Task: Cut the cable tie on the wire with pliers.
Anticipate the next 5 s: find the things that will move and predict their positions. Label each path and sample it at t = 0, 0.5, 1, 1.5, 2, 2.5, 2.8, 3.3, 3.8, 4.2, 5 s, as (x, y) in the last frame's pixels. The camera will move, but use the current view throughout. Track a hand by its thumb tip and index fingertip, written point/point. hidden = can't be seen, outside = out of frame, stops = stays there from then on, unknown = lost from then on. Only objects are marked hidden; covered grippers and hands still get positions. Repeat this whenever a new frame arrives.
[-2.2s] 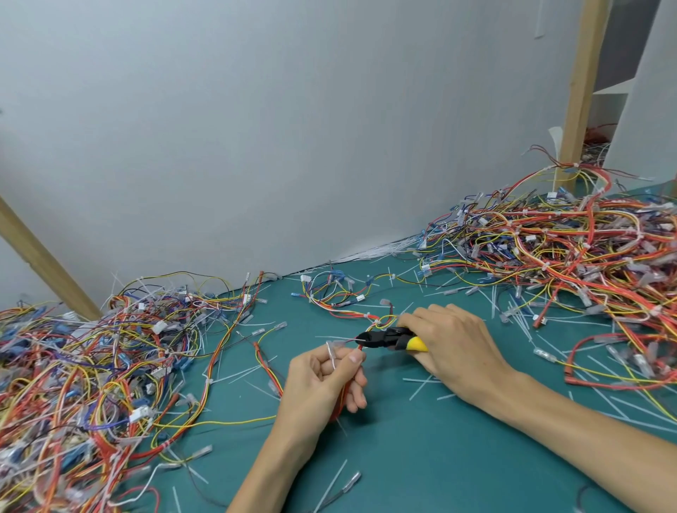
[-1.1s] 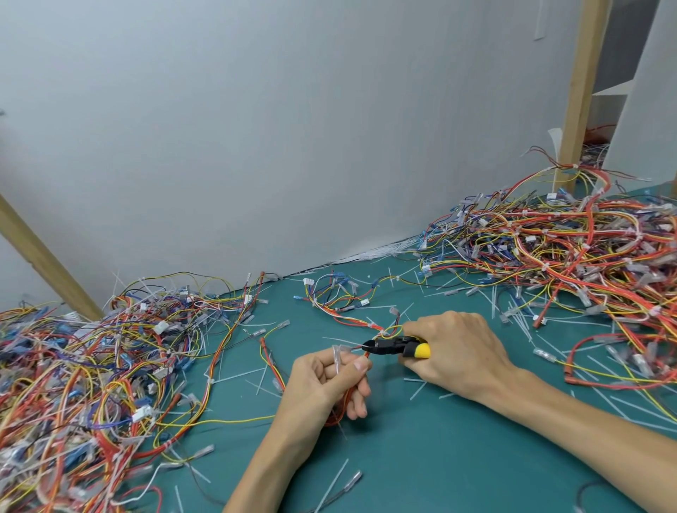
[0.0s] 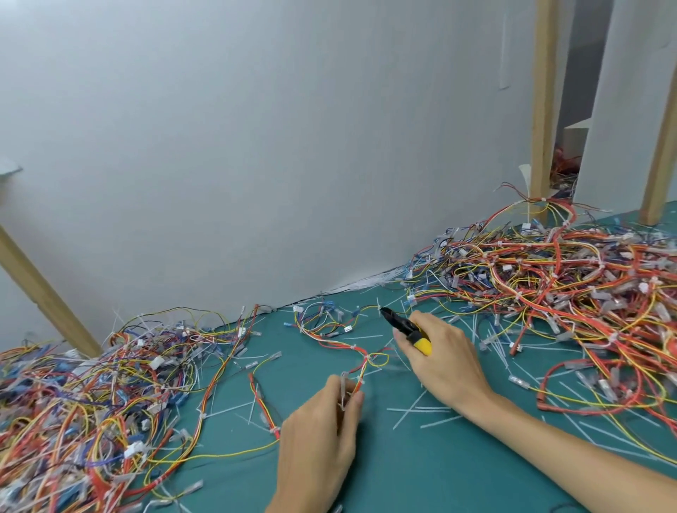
yellow and black cutting pliers: (417, 338) (431, 335) (441, 336) (444, 333) (444, 334) (445, 332) (443, 331) (440, 332) (402, 340) (383, 344) (376, 366)
red and yellow wire harness: (365, 362) (372, 366) (375, 369) (365, 364) (387, 369) (398, 344) (401, 333) (416, 343) (335, 306) (340, 341) (329, 350)
left hand: (362, 398)/(354, 403) (295, 484)/(331, 431) (290, 485)/(287, 469) (315, 372)/(325, 395) (351, 386)/(328, 375) (373, 351)/(374, 373) (345, 350)/(388, 350) (400, 392)/(431, 400) (270, 369)/(287, 375) (320, 389)/(325, 407) (342, 399)/(354, 396)
right hand: (395, 334)/(414, 347) (405, 322)/(402, 344) (421, 319)/(419, 341) (424, 319)/(417, 332) (423, 319)/(417, 331) (420, 323)/(418, 335) (421, 319)/(416, 333) (418, 322)/(414, 334) (381, 374)/(373, 343) (367, 378)/(391, 363) (371, 389)/(387, 368)

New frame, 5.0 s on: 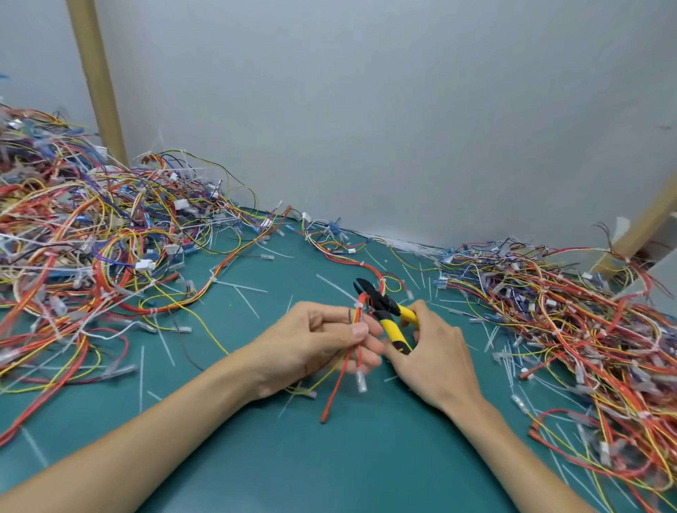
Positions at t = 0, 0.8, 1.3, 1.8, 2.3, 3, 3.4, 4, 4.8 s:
yellow and black cutting pliers: (396, 320) (386, 327) (376, 327) (375, 328) (384, 326) (388, 339) (384, 341) (384, 328) (383, 331)
left hand: (368, 330)/(381, 333) (320, 306)/(328, 315) (319, 313)/(328, 329) (323, 312)/(330, 330) (337, 300)/(345, 315) (341, 295)/(340, 314) (327, 297)/(326, 325) (326, 312)/(327, 336) (327, 316)/(327, 338)
right hand: (381, 337)/(406, 327) (372, 343)/(393, 319) (364, 345)/(389, 326) (359, 341)/(385, 324) (379, 332)/(387, 333) (388, 311)/(376, 359) (377, 319)/(372, 359) (373, 340)/(389, 320) (371, 342)/(381, 333)

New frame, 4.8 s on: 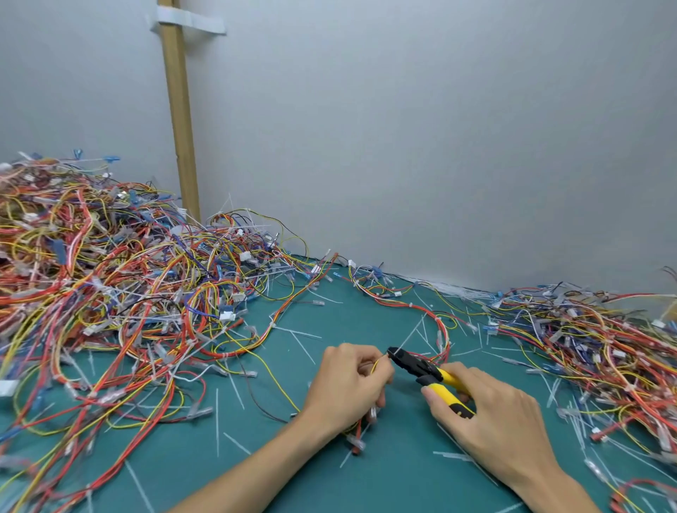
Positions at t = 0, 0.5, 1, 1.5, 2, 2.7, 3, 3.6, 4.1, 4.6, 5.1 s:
left hand: (382, 365)/(384, 388) (386, 355)/(389, 381) (394, 352)/(400, 377) (394, 353)/(401, 377) (394, 360)/(401, 381) (398, 359)/(403, 383) (391, 348)/(400, 381) (382, 344)/(383, 377) (386, 346)/(385, 381) (389, 347)/(388, 382) (388, 347)/(391, 382)
right hand: (428, 394)/(437, 384) (428, 385)/(436, 365) (437, 386)/(447, 390) (439, 387)/(449, 390) (430, 386)/(441, 372) (436, 389)/(447, 389) (438, 383)/(455, 394) (429, 386)/(443, 362) (435, 386)/(448, 381) (435, 389)/(452, 384) (435, 388)/(446, 364)

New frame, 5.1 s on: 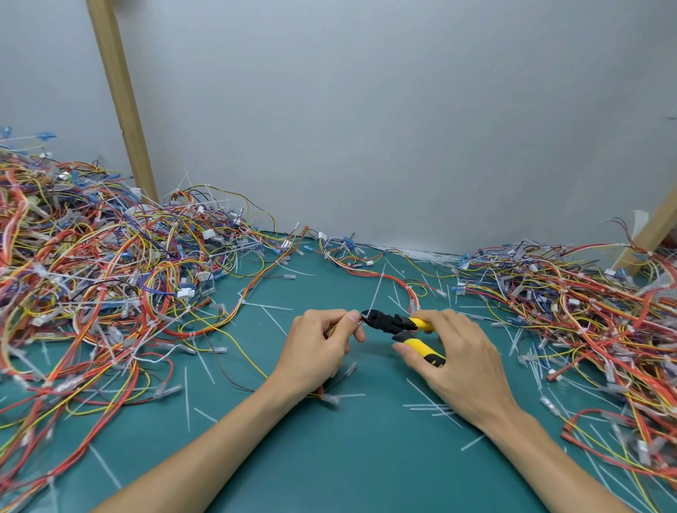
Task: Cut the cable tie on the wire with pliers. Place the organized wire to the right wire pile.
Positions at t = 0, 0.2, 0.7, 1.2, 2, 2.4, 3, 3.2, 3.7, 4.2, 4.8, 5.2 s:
yellow and black cutting pliers: (414, 334) (415, 335) (415, 338) (414, 340) (412, 338) (413, 339) (406, 385) (400, 379) (405, 378) stops
red and yellow wire harness: (414, 300) (414, 299) (415, 302) (416, 306) (415, 304) (417, 305) (415, 306) (415, 307) (421, 306) (383, 289) (430, 382) (435, 368)
left hand: (354, 311)/(359, 344) (355, 311)/(360, 344) (356, 313)/(362, 344) (357, 312)/(362, 347) (355, 312)/(361, 346) (354, 310)/(362, 344) (343, 304)/(354, 335) (341, 303)/(352, 334) (343, 301)/(353, 331) (347, 261)/(340, 294) (427, 441)/(418, 454) (425, 438)/(408, 450)
right hand: (400, 346)/(411, 323) (399, 348)/(412, 321) (401, 349)/(413, 331) (404, 346)/(426, 362) (405, 343)/(427, 355) (404, 342)/(430, 358) (407, 362)/(404, 362) (427, 331)/(424, 346) (435, 328)/(433, 351) (438, 315)/(428, 338) (352, 287)/(357, 278) (341, 284)/(345, 281)

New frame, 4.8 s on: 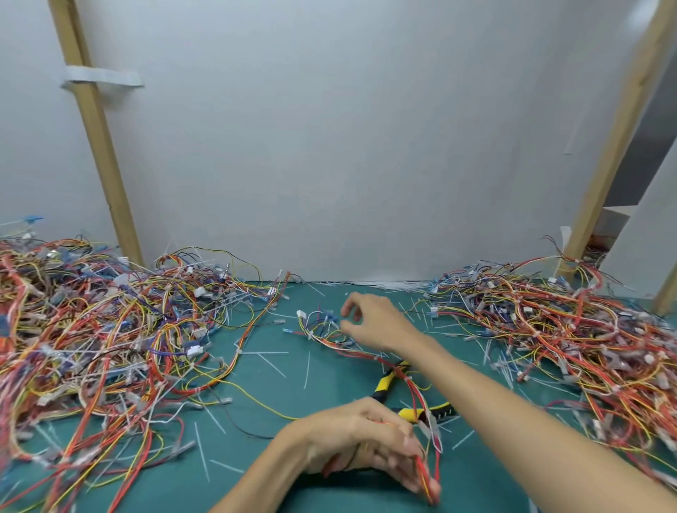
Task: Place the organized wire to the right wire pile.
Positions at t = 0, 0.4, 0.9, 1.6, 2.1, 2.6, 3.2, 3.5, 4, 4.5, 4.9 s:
red and yellow wire harness: (418, 397) (421, 386) (381, 332) (363, 368) (377, 391) (385, 410) (382, 404) (380, 398) (377, 396) (393, 371) (398, 368)
left hand: (422, 448)/(417, 461) (421, 446)/(409, 458) (360, 325)/(365, 339) (325, 297)/(371, 307) (326, 298)/(370, 312) (325, 299)/(372, 316) (329, 301)/(371, 319) (330, 301)/(372, 322) (334, 304)/(366, 324) (362, 283)/(379, 304) (388, 310)/(393, 315)
right hand: (340, 324)/(342, 316) (329, 323)/(331, 319) (367, 233)/(338, 235) (381, 279)/(355, 273) (387, 277)/(350, 285) (392, 279)/(359, 280) (392, 277)/(357, 277) (391, 274)/(355, 273) (397, 269)/(362, 269) (421, 242)/(388, 234) (420, 245)/(384, 238)

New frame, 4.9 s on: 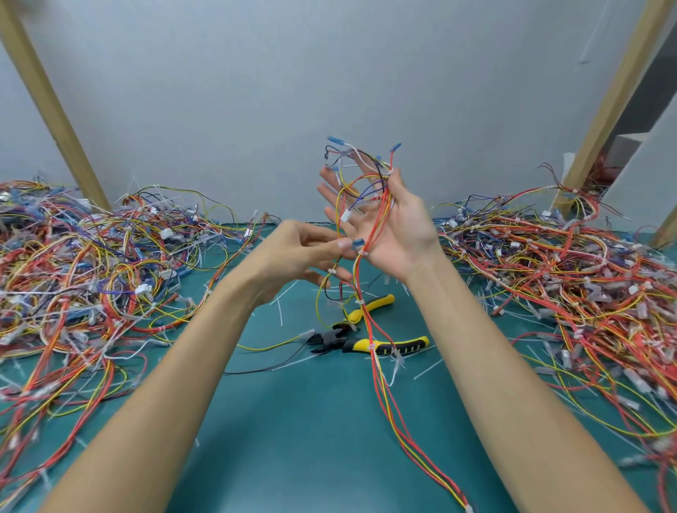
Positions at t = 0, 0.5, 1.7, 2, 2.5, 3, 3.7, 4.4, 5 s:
red and yellow wire harness: (362, 301) (374, 303) (357, 316) (352, 319) (363, 314) (384, 311) (346, 281) (326, 251) (331, 284)
left hand: (351, 242)/(358, 248) (360, 276)/(379, 260) (349, 273)/(347, 273) (337, 273)/(341, 275) (353, 274)/(361, 275) (338, 234)/(389, 280) (338, 222)/(349, 207) (269, 198)/(266, 184) (326, 227)/(337, 233)
right hand: (391, 170)/(346, 160) (399, 189)/(369, 181) (367, 199)/(345, 195) (360, 202)/(337, 199) (376, 191)/(354, 186) (400, 179)/(369, 188) (372, 193)/(338, 218) (342, 268)/(327, 262) (317, 211)/(320, 207)

